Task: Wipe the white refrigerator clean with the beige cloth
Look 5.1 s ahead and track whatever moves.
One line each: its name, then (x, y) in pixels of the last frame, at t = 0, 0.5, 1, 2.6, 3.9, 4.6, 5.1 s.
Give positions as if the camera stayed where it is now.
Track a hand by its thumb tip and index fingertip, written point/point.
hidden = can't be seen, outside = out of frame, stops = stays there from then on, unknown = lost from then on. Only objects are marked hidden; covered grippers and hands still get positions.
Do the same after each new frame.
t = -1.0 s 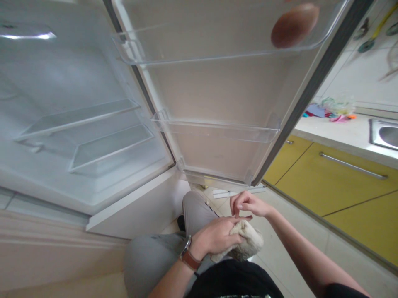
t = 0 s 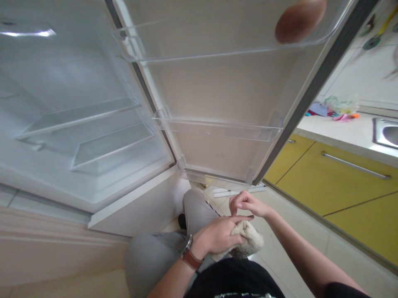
beige patterned cloth: (249, 240) (248, 238) (247, 239) (259, 182) (270, 186) (253, 198) (228, 194)
left hand: (247, 241)/(253, 218) (246, 240)/(253, 218) (246, 241)/(252, 219) (212, 176)/(212, 178) stops
right hand: (235, 207)/(233, 216) (236, 207)/(235, 217) (233, 207)/(234, 217) (249, 188)/(252, 180) (271, 186)/(270, 181) (241, 206)/(237, 198) (220, 198)/(219, 192)

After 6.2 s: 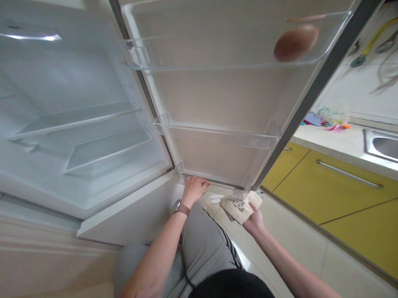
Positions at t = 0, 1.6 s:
beige patterned cloth: (240, 206) (277, 198)
right hand: (246, 203)/(240, 199) (289, 200)/(281, 193)

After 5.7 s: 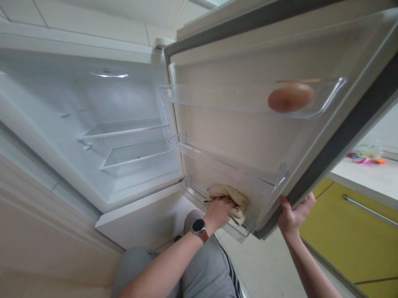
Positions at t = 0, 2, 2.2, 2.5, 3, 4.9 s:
beige patterned cloth: (230, 200) hidden (228, 209) (240, 211) (260, 206) (200, 169)

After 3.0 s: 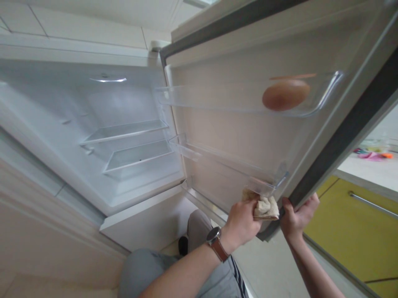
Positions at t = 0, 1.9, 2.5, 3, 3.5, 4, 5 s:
beige patterned cloth: (262, 206) (200, 170) (255, 201) (246, 204) (210, 193) (197, 182) (256, 204)
left hand: (262, 216)/(267, 211) (199, 163)/(199, 161) (252, 212)/(261, 208) (245, 217)/(257, 213) (212, 195)/(215, 195) (194, 177)/(194, 173) (248, 211)/(260, 208)

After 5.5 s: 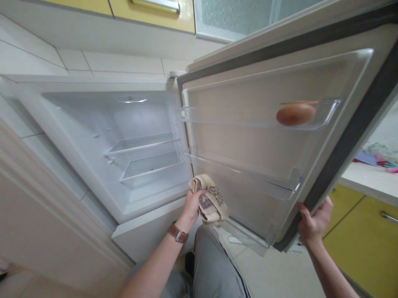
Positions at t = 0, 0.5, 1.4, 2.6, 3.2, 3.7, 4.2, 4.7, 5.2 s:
beige patterned cloth: (210, 199) (179, 146) (185, 159) (193, 151) (225, 164) (200, 145) (215, 154) (278, 178) (271, 173)
left hand: (207, 191)/(205, 187) (186, 153)/(182, 147) (187, 152)/(187, 151) (198, 162)/(199, 152) (237, 178)/(234, 162) (202, 148)/(198, 148) (229, 155)/(219, 157) (312, 183)/(285, 187) (287, 176)/(264, 182)

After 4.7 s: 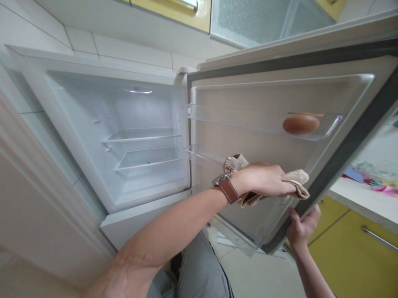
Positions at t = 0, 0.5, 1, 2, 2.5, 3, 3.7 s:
beige patterned cloth: (274, 184) (268, 179) (275, 183) (222, 152) (239, 162) (260, 174) (209, 151)
white refrigerator door: (258, 151) (253, 148) (255, 149) (252, 148) (249, 146) (250, 146) (246, 146)
left hand: (305, 192)/(279, 193) (283, 183)/(259, 187) (290, 188)/(285, 190) (224, 145)/(220, 147) unknown

